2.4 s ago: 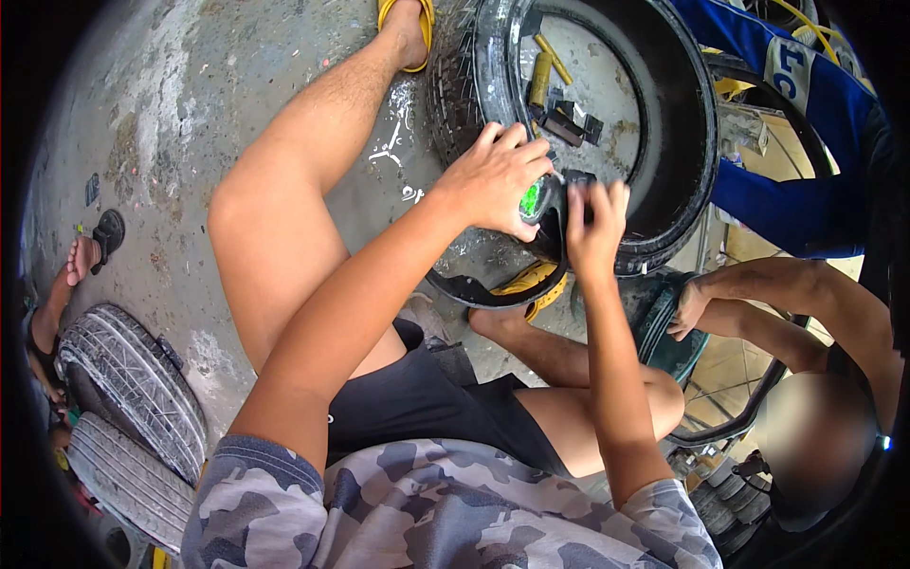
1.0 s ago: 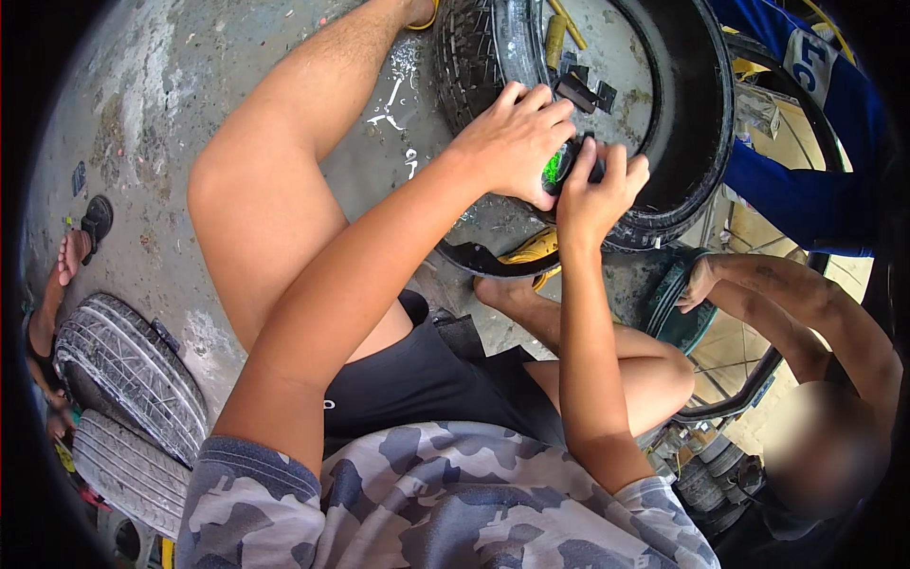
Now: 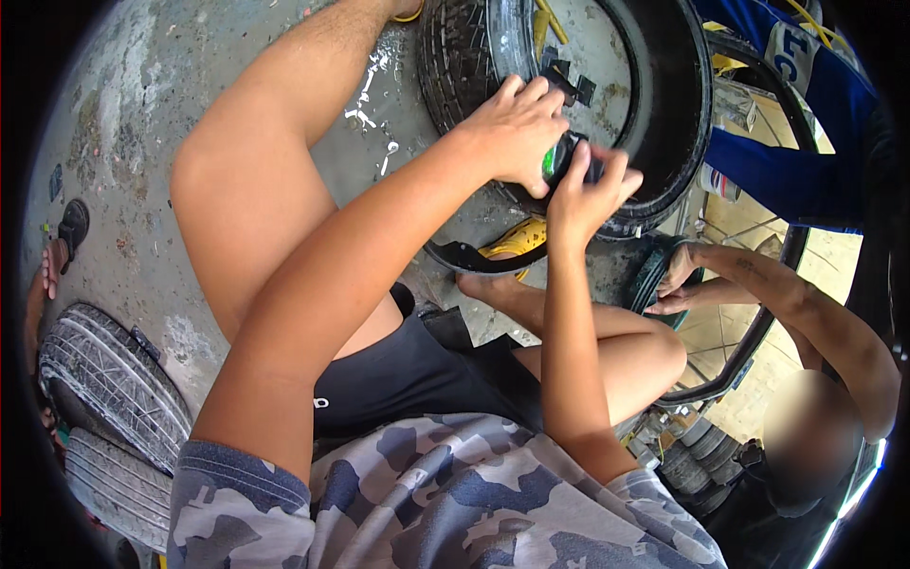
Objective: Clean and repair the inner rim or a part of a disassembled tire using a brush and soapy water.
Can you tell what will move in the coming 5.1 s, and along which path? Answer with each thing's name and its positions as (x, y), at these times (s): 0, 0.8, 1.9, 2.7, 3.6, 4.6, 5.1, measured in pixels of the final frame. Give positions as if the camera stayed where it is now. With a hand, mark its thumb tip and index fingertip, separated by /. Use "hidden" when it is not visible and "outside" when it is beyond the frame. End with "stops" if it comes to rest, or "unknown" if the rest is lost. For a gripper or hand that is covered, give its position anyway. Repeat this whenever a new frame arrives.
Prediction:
black plastic ring trim with green patches: (500, 225) (501, 225) (497, 224) (498, 227) (501, 202) (509, 190) (529, 184)
black sanding block: (594, 166) (616, 142) (601, 160) (592, 179) (584, 135) (625, 253) (633, 283)
left hand: (536, 188)/(554, 130) (529, 189)/(559, 133) (529, 184)/(558, 129) (523, 181)/(556, 126) (510, 178)/(552, 127) (474, 189)/(502, 118) (488, 175)/(480, 93)
right hand: (581, 153)/(594, 156) (605, 134)/(623, 141) (590, 146)/(608, 149) (580, 152)/(599, 152) (574, 135)/(587, 131) (599, 285)/(592, 282) (641, 269)/(630, 263)

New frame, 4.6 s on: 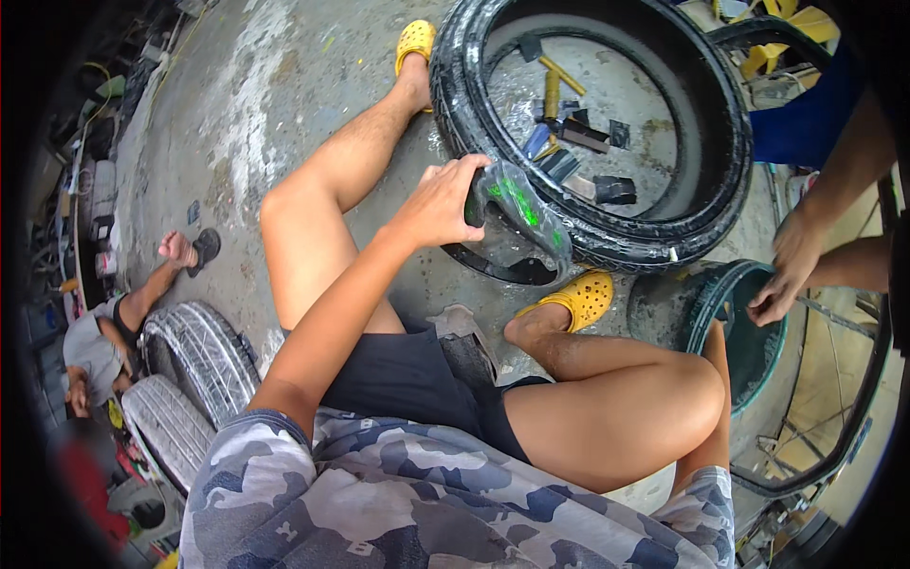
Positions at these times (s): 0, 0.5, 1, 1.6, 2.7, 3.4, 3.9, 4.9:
black plastic ring trim with green patches: (509, 225) (532, 219) (560, 230) (659, 201) (638, 296) (782, 292) (612, 111) (522, 217)
black sanding block: (688, 293) (715, 336) (652, 238) (743, 349) (735, 400) (737, 394) (741, 376) (573, 254)
left hand: (479, 228)/(485, 163) (487, 214)/(466, 149) (520, 214)/(497, 155) (628, 143)/(608, 83) (671, 285)/(670, 252) (813, 253)/(832, 205) (602, 53)/(615, 11) (492, 182)/(491, 148)
right hand: (681, 344)/(675, 343) (722, 316)/(711, 312) (639, 213)/(641, 222) (742, 345)/(742, 349) (743, 392)/(742, 393) (746, 390)/(742, 390) (749, 375)/(749, 379) (553, 256)/(569, 237)

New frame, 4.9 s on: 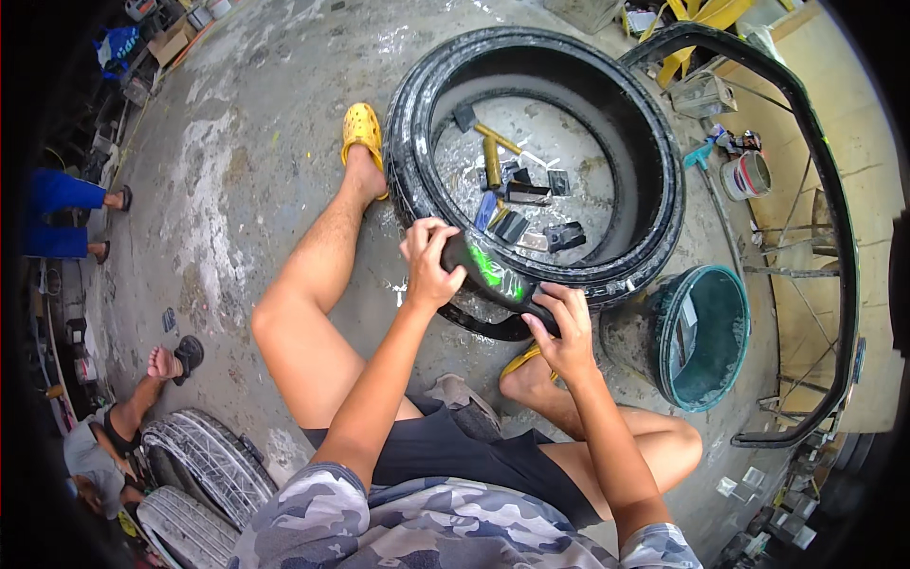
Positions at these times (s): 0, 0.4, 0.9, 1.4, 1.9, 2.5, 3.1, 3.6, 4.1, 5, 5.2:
black sanding block: (543, 313) (509, 271) (519, 286) (520, 278) (510, 257) (518, 271) (519, 290) (517, 290) (498, 247) (497, 256) (503, 260)
left hand: (458, 263)/(451, 232) (468, 268)/(462, 240) (470, 271)/(463, 245) (475, 276)/(470, 247) (478, 275)/(472, 249) stops
right hand: (527, 318)/(537, 300) (508, 291)/(507, 269) (515, 297)/(512, 278) (519, 295)/(515, 280) (514, 279)/(509, 263) (519, 286)/(514, 273) (517, 297)/(512, 282) (514, 300)/(508, 282) (503, 268)/(496, 246) (505, 280)/(495, 262) (505, 278)/(498, 261)

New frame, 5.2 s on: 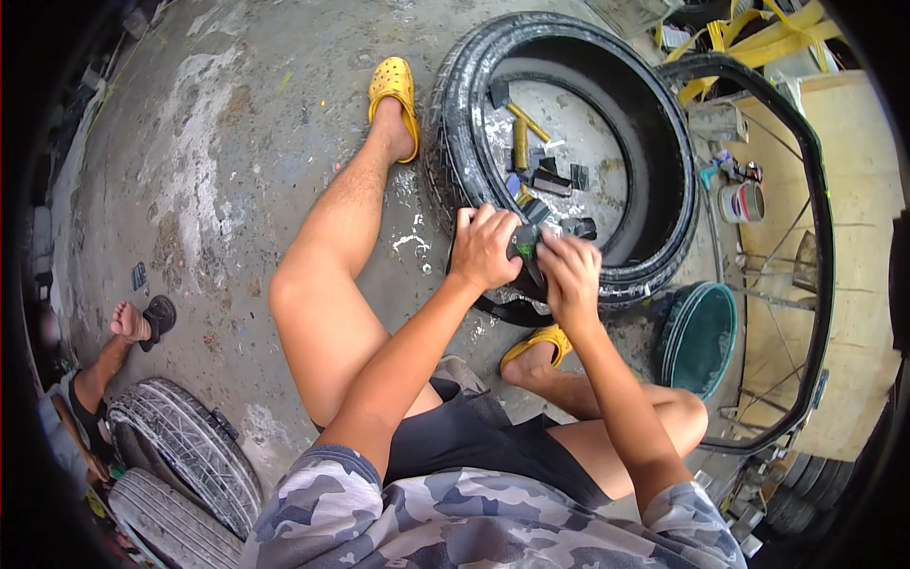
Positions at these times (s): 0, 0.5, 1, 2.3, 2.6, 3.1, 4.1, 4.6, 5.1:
black sanding block: (546, 249) (540, 217) (533, 248) (524, 267) (532, 234) (541, 283) (563, 210) (570, 282) (570, 249)
left hand: (514, 256)/(517, 230) (514, 252)/(514, 224) (506, 253)/(506, 224) (506, 254)/(505, 215) (516, 238)/(510, 201) (518, 254)/(515, 212) (525, 259)/(519, 224) (521, 263)/(526, 232) (519, 264)/(522, 234)
right hand: (544, 267)/(542, 250) (535, 242)/(532, 226) (526, 266)/(529, 250) (512, 281)/(520, 273) (516, 245)/(528, 236) (524, 272)/(530, 263) (553, 206)/(559, 202) (558, 258)/(565, 252) (561, 242)/(567, 239)

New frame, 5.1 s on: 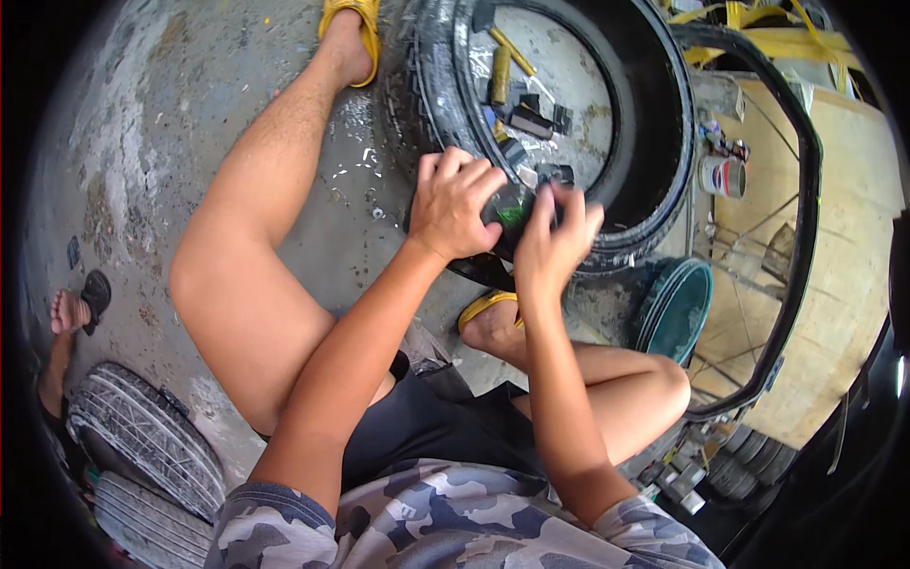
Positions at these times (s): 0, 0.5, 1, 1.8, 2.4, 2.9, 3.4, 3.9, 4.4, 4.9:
black plastic ring trim with green patches: (498, 239) (469, 223) (460, 216) (461, 229) (468, 218) (459, 226) (456, 225) (454, 221) (464, 223) (471, 219)
black sanding block: (555, 211) (529, 188) (523, 233) (524, 161) (558, 221) (504, 163) (502, 157) (503, 173) (545, 191) (538, 215)
left hand: (487, 220)/(496, 185) (468, 209)/(474, 177) (456, 201)/(457, 172) (457, 191)/(484, 149) (435, 152)/(450, 123) (453, 167)/(459, 143) (449, 164)/(458, 145) (452, 162)/(457, 144) (451, 158)/(458, 138) (452, 177)/(453, 135)
right hand: (545, 200)/(551, 197) (526, 187)/(537, 182) (513, 225)/(526, 222) (525, 162)/(527, 161) (558, 206)/(554, 201) (510, 165)/(511, 162) (509, 160)/(511, 157) (504, 173)/(508, 169) (545, 179)/(549, 177) (526, 205)/(543, 202)

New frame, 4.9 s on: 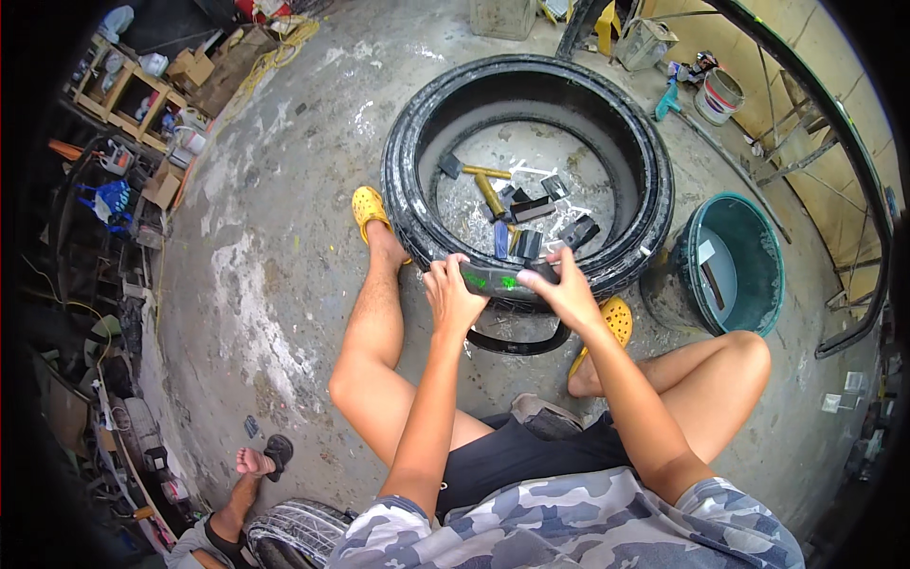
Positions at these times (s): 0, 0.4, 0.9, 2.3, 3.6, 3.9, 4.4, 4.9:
black plastic ring trim with green patches: (512, 302) (516, 342) (544, 278) (541, 237) (575, 209) (579, 213) (578, 218) (540, 239)
black sanding block: (546, 272) (578, 293) (624, 220) (484, 190) hidden hidden hidden (564, 134)
left hand: (484, 284)/(464, 259) (498, 330)/(483, 295) (538, 301)/(478, 266) (542, 243)/(511, 224) (585, 205)/(544, 181) (591, 203)/(552, 178) (592, 208)/(558, 188) (517, 225)/(499, 205)
right hand: (525, 272)/(550, 260) (565, 290)/(571, 283) (621, 234)/(623, 215) (491, 188)/(488, 180) (532, 149)/(525, 145) (537, 144)/(531, 143) (541, 126)/(532, 124) (564, 141)/(556, 128)

